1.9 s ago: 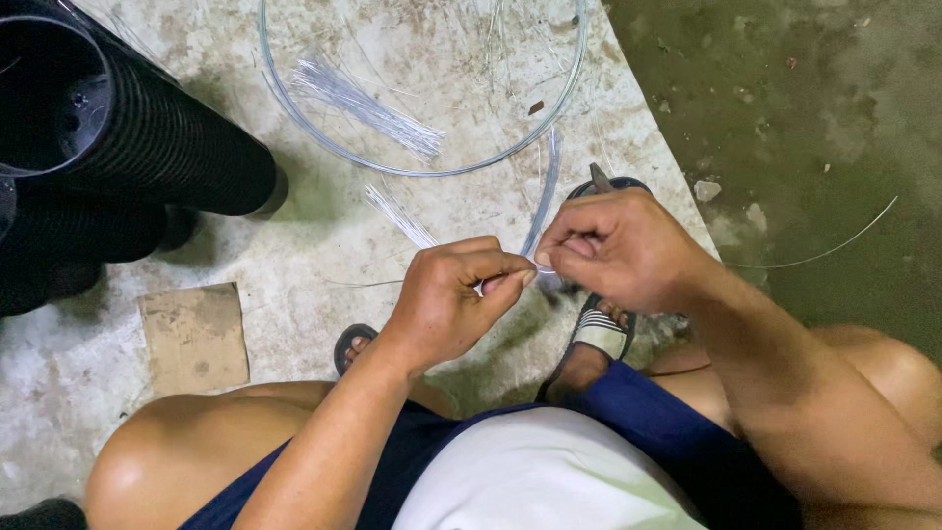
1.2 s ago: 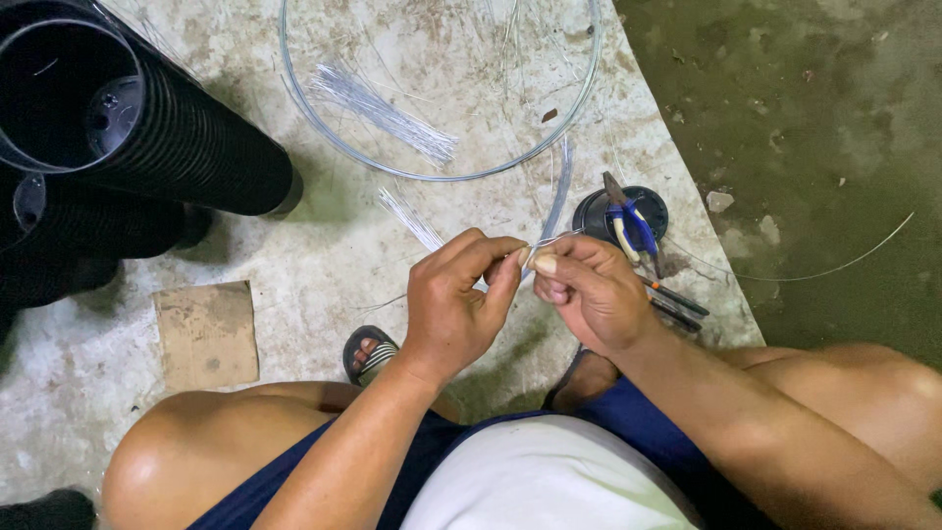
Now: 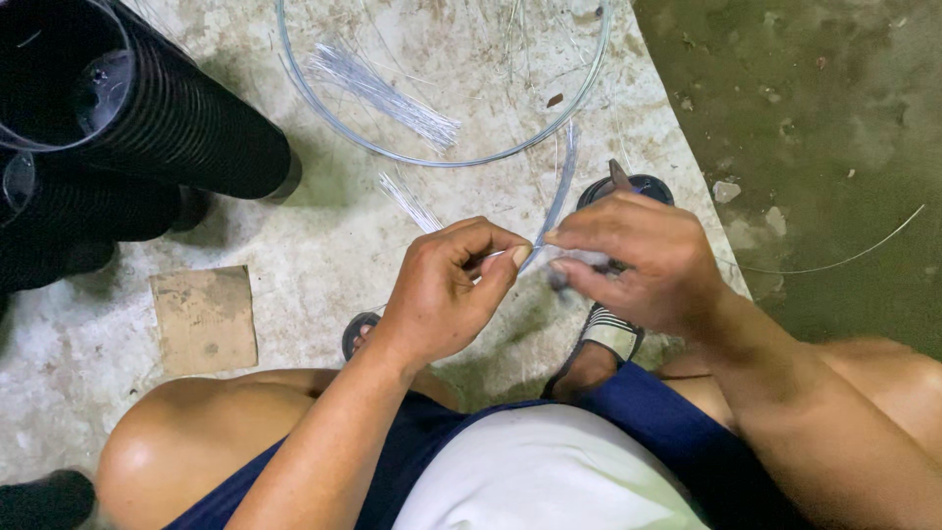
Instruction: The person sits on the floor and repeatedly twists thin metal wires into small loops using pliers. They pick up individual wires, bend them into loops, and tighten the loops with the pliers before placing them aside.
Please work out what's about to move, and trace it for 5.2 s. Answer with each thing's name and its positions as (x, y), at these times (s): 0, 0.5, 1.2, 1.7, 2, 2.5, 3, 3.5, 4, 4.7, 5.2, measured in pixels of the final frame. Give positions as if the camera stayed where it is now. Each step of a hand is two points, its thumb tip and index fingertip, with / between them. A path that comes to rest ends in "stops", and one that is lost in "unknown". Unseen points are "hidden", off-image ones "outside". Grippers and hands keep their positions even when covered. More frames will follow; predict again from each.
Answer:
bunch of thin silver wires: (536, 246) (538, 256) (555, 273) (540, 251) (540, 253) (553, 267) (558, 284) (553, 277) (553, 285) (528, 252) (535, 221)
left hand: (516, 256)/(522, 249) (526, 261)/(528, 256) (543, 280)/(540, 272) (530, 259)/(530, 268) (532, 260)/(532, 272) (539, 277)/(540, 272) (537, 305)/(551, 283) (537, 294)/(546, 281) (541, 296)/(538, 289) (525, 251)/(525, 230) (529, 266)/(528, 240)
right hand: (560, 264)/(565, 240) (546, 263)/(552, 252) (558, 281)/(554, 286) (550, 271)/(556, 250) (548, 269)/(555, 254) (565, 268)/(563, 268) (571, 278)/(569, 282) (559, 275)/(562, 286) (562, 292)/(568, 281) (534, 258)/(536, 257) (528, 246)/(528, 244)

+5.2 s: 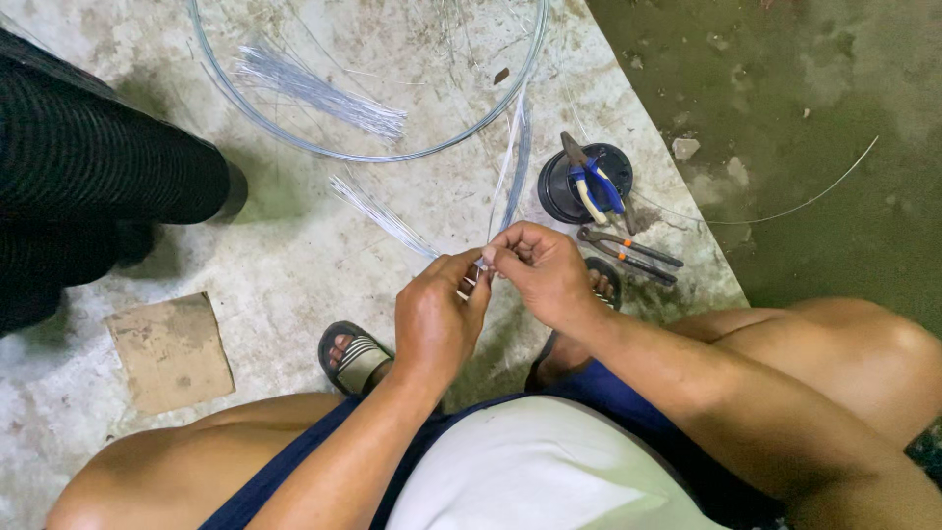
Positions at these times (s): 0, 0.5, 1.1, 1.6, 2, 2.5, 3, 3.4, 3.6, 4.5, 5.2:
pliers with blue and cream handles: (587, 174) (586, 174) (520, 196) (472, 267) (468, 270) stops
bunch of thin silver wires: (492, 228) (486, 179) (448, 174) (458, 180) (457, 180) (456, 171) (458, 171) (457, 171) (458, 169) (432, 173) (432, 175)
left hand: (489, 276)/(485, 250) (462, 249)/(462, 233) (414, 241)/(409, 228) (415, 255)/(406, 239) (415, 251)/(411, 243) (413, 250)/(409, 251) (414, 246)/(425, 260) (416, 247)/(429, 257) (414, 249)/(430, 259) (409, 250)/(401, 240) (411, 246)/(409, 241)
right hand: (490, 252)/(489, 251) (581, 202)/(612, 165) (531, 220)/(544, 218) (486, 291)/(483, 281) (485, 291)/(487, 274) (481, 296)/(475, 284) (483, 295)/(478, 277) (479, 295)/(477, 274) (480, 294)/(478, 272) (487, 295)/(477, 286) (482, 291)/(482, 276)

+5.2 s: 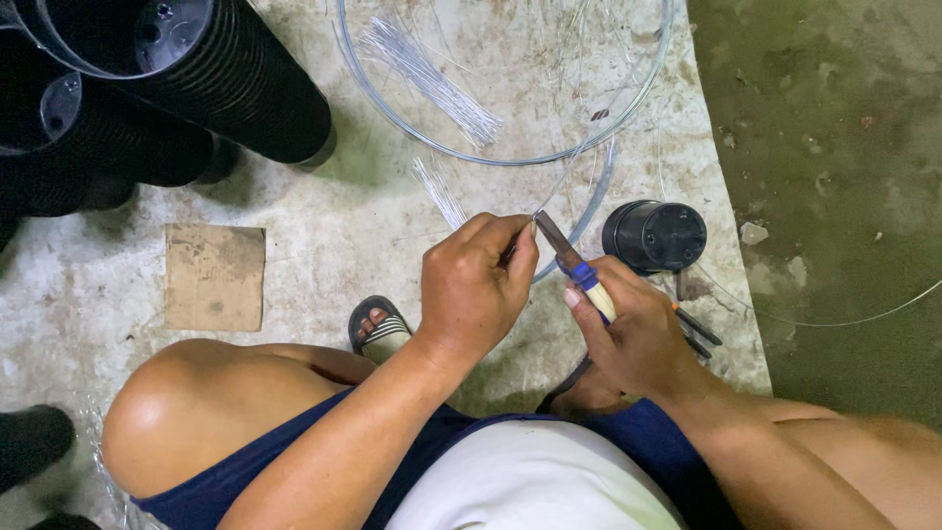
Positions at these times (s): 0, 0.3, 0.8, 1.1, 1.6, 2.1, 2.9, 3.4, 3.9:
pliers with blue and cream handles: (580, 272) (579, 269) (583, 273) (583, 273) (582, 272) (585, 274) (589, 275) (592, 276) (627, 217)
bunch of thin silver wires: (568, 172) (573, 174) (583, 174) (588, 176) (590, 172) (592, 176) (600, 180) (608, 180) (586, 161)
left hand: (532, 230)/(529, 225) (532, 230)/(530, 220) (537, 229)/(537, 230) (532, 228)/(540, 230) (533, 227)/(540, 231) (531, 227)/(540, 234) (534, 228)/(545, 242) (534, 230)/(544, 240) (530, 222)/(550, 224)
right hand: (571, 294)/(573, 281) (572, 298)/(562, 280) (573, 297)/(570, 285) (573, 294)/(573, 281) (572, 302)/(562, 289) (571, 298)/(568, 281) (573, 295)/(578, 279) (579, 289)/(580, 275) (614, 239)/(622, 243)

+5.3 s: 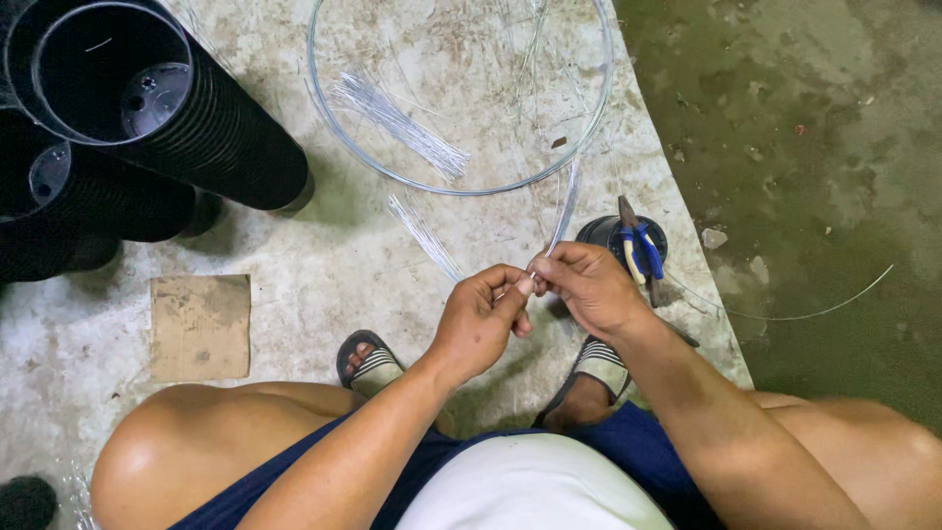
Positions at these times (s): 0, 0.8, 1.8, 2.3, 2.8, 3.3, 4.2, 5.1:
bunch of thin silver wires: (556, 238) (541, 231) (557, 172) hidden hidden hidden hidden hidden
bunch of thin silver wires: hidden hidden hidden hidden (518, 299) (521, 267) (494, 314) (463, 295)
left hand: (528, 285)/(537, 294) (522, 292)/(530, 303) (547, 314)/(521, 284) (504, 265)/(483, 239) (506, 262)/(495, 241) (484, 261)/(475, 264) (404, 247)/(400, 228) (404, 218)/(415, 203)
right hand: (542, 264)/(537, 271) (532, 266)/(523, 262) (567, 174)/(567, 180) (515, 281)/(519, 265) (516, 309)/(515, 298) (522, 271)/(525, 266) (598, 267)/(595, 238) (539, 334)/(524, 312)

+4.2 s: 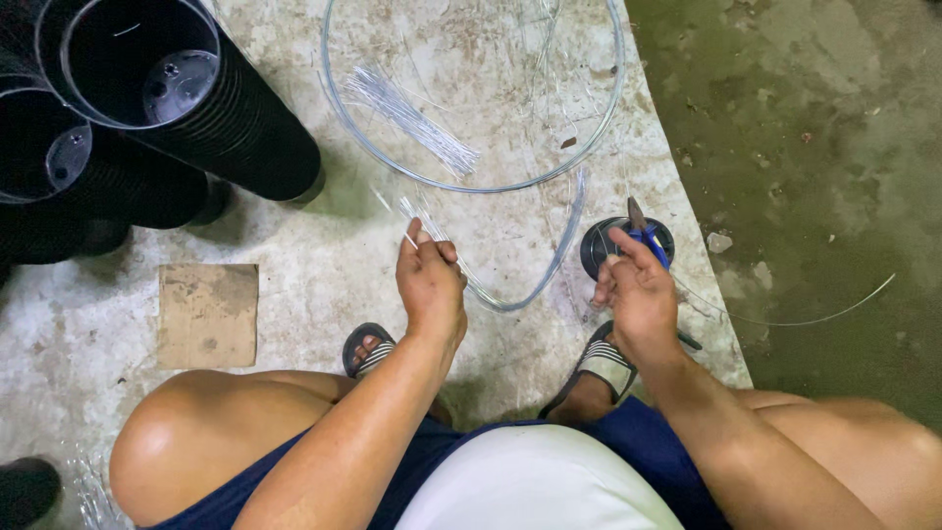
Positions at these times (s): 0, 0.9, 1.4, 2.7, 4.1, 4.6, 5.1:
bunch of thin silver wires: (508, 302) (478, 281) (553, 250) (487, 263) (562, 287) (565, 268) (572, 287)
left hand: (424, 231)/(420, 213) (426, 201)/(436, 188) (535, 265)/(540, 251) (481, 212)/(493, 213) (378, 185)/(393, 203) (375, 178)/(391, 191) (569, 300)/(568, 273)
right hand: (613, 260)/(611, 232) (551, 323)/(538, 301) (573, 267)/(584, 235) (502, 331)/(504, 304) (635, 319)/(657, 307) (637, 308)/(643, 302) (584, 296)/(585, 296)

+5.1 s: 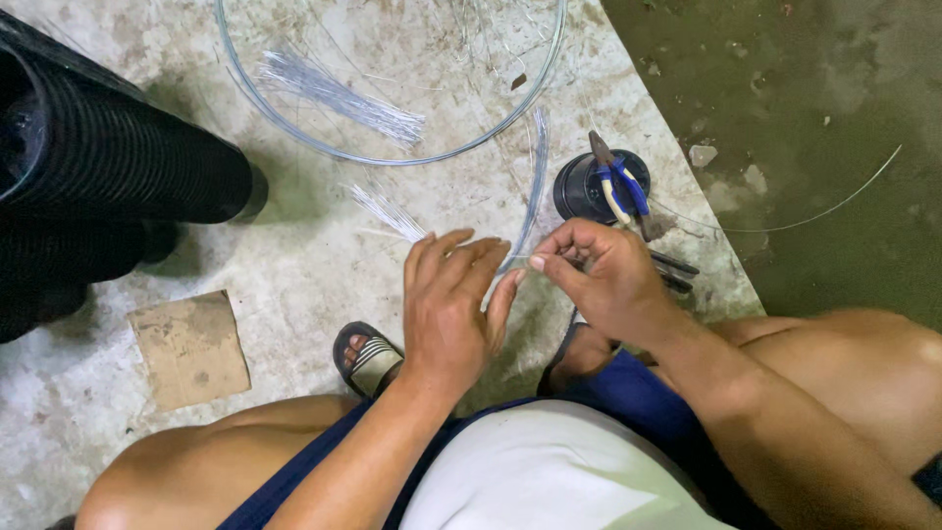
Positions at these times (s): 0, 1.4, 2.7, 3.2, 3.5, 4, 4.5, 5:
bunch of thin silver wires: (518, 258) (517, 270) (524, 289) (531, 286) (530, 285) (524, 292) (523, 269) (545, 270)
left hand: (512, 276)/(503, 248) (508, 274)/(504, 277) (518, 283)/(511, 308) (519, 294)/(516, 295) (516, 302)/(514, 295) (520, 288)/(526, 306) (507, 287)/(511, 253) (528, 289)/(520, 283)
right hand: (538, 262)/(540, 261) (528, 275)/(523, 273) (540, 297)/(541, 289) (546, 293)/(538, 293) (549, 289)/(545, 296) (539, 303)/(537, 292) (539, 277)/(538, 266) (582, 253)/(587, 270)

